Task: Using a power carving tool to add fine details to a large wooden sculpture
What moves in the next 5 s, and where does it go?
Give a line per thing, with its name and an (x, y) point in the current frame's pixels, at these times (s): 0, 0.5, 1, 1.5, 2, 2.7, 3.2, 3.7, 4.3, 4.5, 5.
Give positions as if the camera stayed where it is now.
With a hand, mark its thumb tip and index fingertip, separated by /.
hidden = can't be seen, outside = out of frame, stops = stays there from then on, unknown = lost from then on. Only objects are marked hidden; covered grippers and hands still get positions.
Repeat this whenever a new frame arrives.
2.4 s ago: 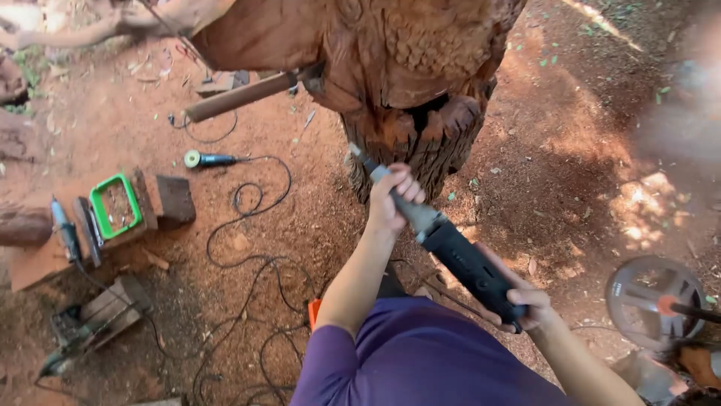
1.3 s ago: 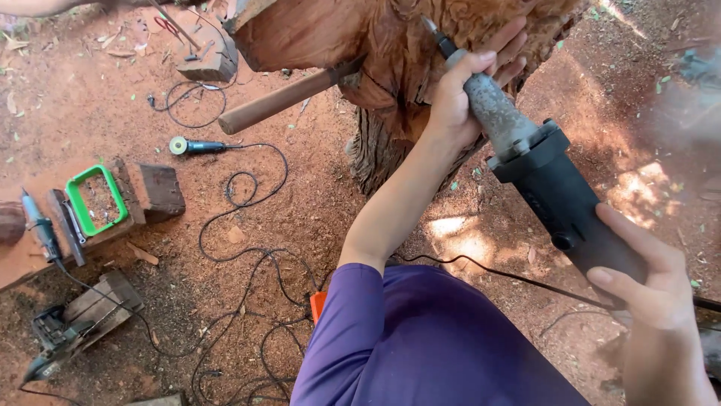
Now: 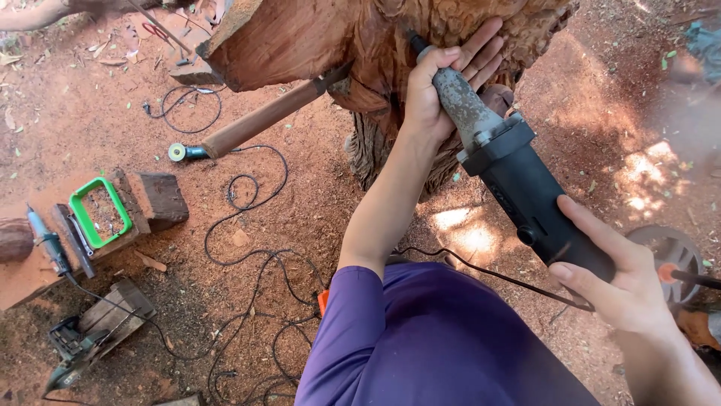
black and gray power carving grinder: (505, 158) (505, 159) (509, 167) (504, 139) (505, 141) (508, 144) (509, 149) (514, 204) (519, 270) (505, 263) (428, 216)
left hand: (459, 52)/(445, 74) (463, 52)/(445, 73) (470, 52)/(462, 81) (447, 37)/(444, 61) (449, 39)/(444, 62) (455, 40)/(445, 62) (457, 44)/(452, 68) (486, 87)/(493, 91) (504, 166)/(515, 150) (494, 154)/(503, 136) (439, 98)/(431, 88)
right hand: (557, 267)/(566, 205) (554, 271)/(562, 207) (557, 275)/(569, 219) (570, 248)/(574, 187) (571, 253)/(576, 186) (573, 255)/(581, 191) (571, 265)/(579, 193) (556, 312)/(570, 249) (579, 384)/(556, 282) (563, 380)/(545, 276) (450, 329)/(465, 237)

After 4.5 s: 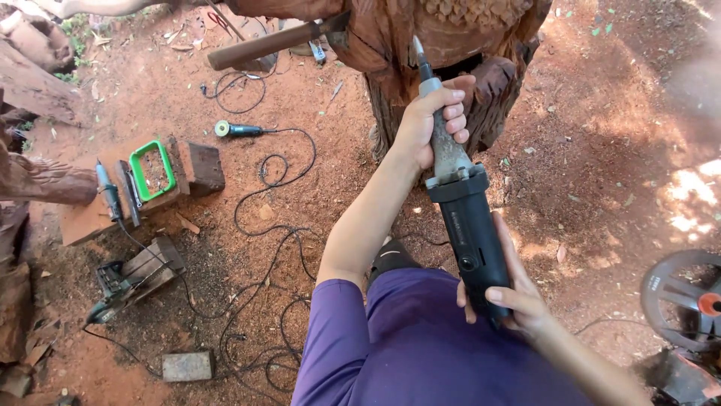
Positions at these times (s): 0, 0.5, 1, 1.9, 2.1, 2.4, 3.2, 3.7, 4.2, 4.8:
black and gray power carving grinder: (460, 195) (393, 144) (367, 102) (358, 95) (359, 95) (359, 98) (363, 107) (411, 152) (463, 188) (465, 185)
left hand: (461, 96)/(472, 81) (412, 39)/(410, 35) outside/(388, 6) outside/(379, 3) outside/(384, 4) (389, 0)/(397, 8) (388, 12)/(406, 12) (423, 44)/(450, 43) (455, 93)/(466, 82) (447, 83)/(457, 75)
right hand: (489, 293)/(498, 213) (391, 234)/(424, 166) (347, 193)/(395, 131) (336, 183)/(385, 123) (335, 182)/(384, 123) (336, 182)/(384, 124) (342, 187)/(386, 129) (406, 239)/(441, 172) (498, 295)/(502, 216) (507, 295)/(508, 217)

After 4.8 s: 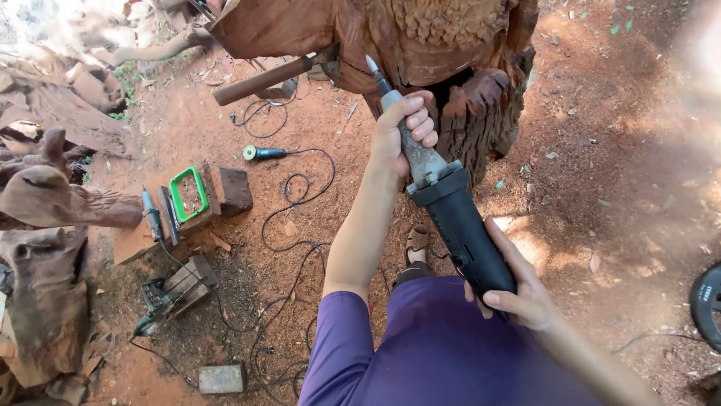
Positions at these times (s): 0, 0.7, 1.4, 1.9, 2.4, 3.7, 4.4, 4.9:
black and gray power carving grinder: (443, 195) (462, 205) (594, 180) (612, 205) (488, 230) (413, 131) (378, 111) (380, 112)
left hand: (421, 102)/(429, 94) (400, 138)/(403, 127) (503, 128)/(510, 117) (510, 164)/(513, 158) (412, 175)/(413, 170) (391, 26)/(386, 37) (377, 9)/(363, 15) (381, 11)/(366, 16)
right hand: (486, 301)/(487, 225) (526, 286)/(505, 227) (705, 242)/(639, 188) outside/(657, 201) (584, 292)/(537, 232) (437, 218)/(453, 140) (380, 194)/(412, 126) (383, 195)/(414, 125)

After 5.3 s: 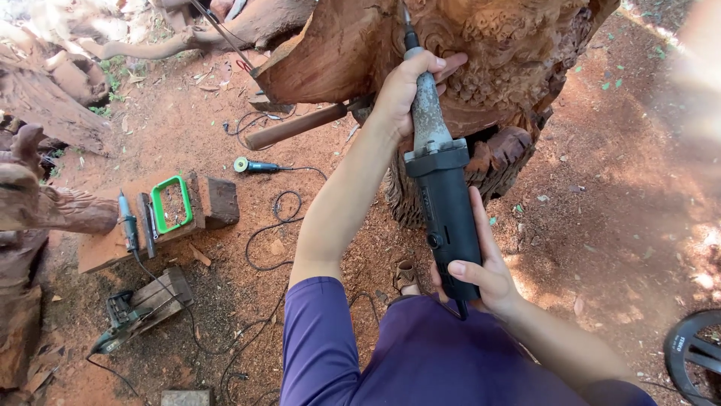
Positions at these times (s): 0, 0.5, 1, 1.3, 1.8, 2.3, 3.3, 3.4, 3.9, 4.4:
black and gray power carving grinder: (438, 170) (447, 169) (453, 168) (456, 167) (459, 165) (460, 166) (461, 166) (462, 166) (470, 192) (458, 168)
left hand: (441, 66)/(432, 70) (447, 67)/(437, 79) (451, 67)/(455, 68) (453, 66)/(457, 65) (456, 63)/(460, 64) (460, 63)/(454, 68) (467, 62)/(458, 71) (470, 61)/(456, 72) (481, 81)/(473, 96) (458, 63)/(465, 60)
right hand: (451, 266)/(476, 189) (467, 267)/(484, 187) (480, 266)/(491, 186) (486, 264)/(494, 184) (489, 261)/(498, 184) (487, 261)/(497, 185) (483, 264)/(496, 186) (483, 264)/(496, 186) (484, 285)/(506, 206) (471, 264)/(494, 183)

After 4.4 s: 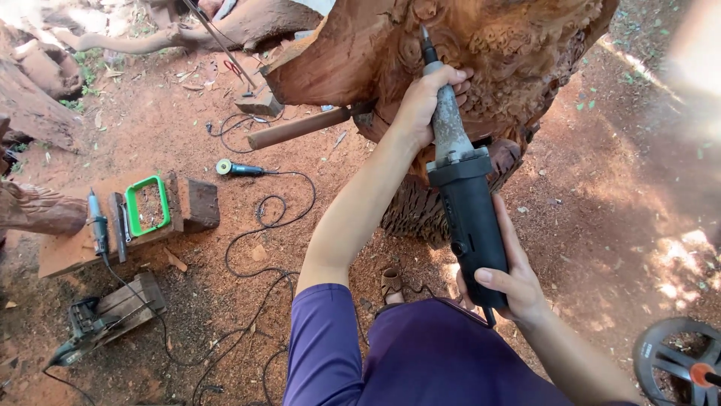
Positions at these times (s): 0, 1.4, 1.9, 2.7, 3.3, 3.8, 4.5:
black and gray power carving grinder: (461, 178) (446, 185) (437, 185) (434, 185) (454, 228) (477, 265) (478, 258)
left hand: (462, 76)/(468, 74) (454, 87)/(447, 90) (447, 87)/(437, 95) (443, 86)/(434, 96) (469, 142)/(479, 133) (487, 184)/(493, 178) (483, 168)/(485, 161)
right hand: (477, 273)/(497, 194) (447, 279)/(480, 204) (428, 277)/(469, 205) (426, 277)/(468, 207) (471, 305)/(490, 259) unknown

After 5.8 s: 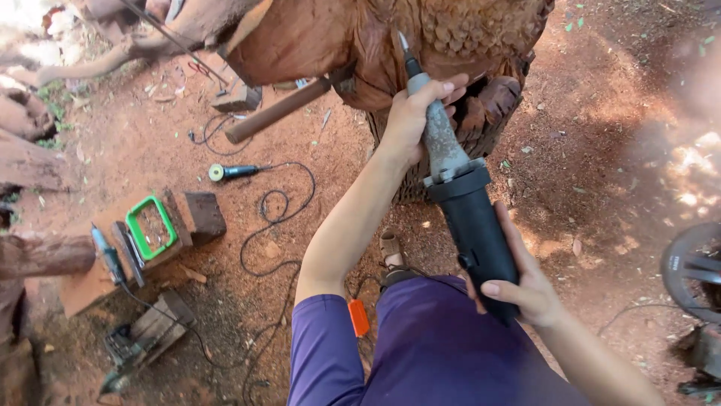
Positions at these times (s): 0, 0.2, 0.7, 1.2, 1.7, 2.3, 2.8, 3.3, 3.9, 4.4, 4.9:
black and gray power carving grinder: (462, 192) (504, 205) (516, 209) (430, 179) (410, 164) (407, 161) (414, 166) (417, 170) (419, 161) (418, 162) (414, 164)
left hand: (452, 88)/(460, 83) (479, 104)/(486, 100) (487, 103)/(495, 92) (433, 75)/(432, 66) (416, 66)/(423, 60) (414, 62)/(421, 62) (430, 69)/(421, 70) (429, 70)/(421, 62) (430, 64)/(423, 66) (430, 66)/(426, 59) (427, 69)/(429, 59)
right hand: (484, 289)/(500, 204) (548, 306)/(544, 213) (594, 331)/(568, 226) (435, 274)/(462, 196) (409, 256)/(442, 182) (402, 253)/(438, 181) (408, 262)/(446, 190) (416, 263)/(451, 190) (422, 255)/(454, 182) (417, 256)/(450, 185) (409, 256)/(444, 185)

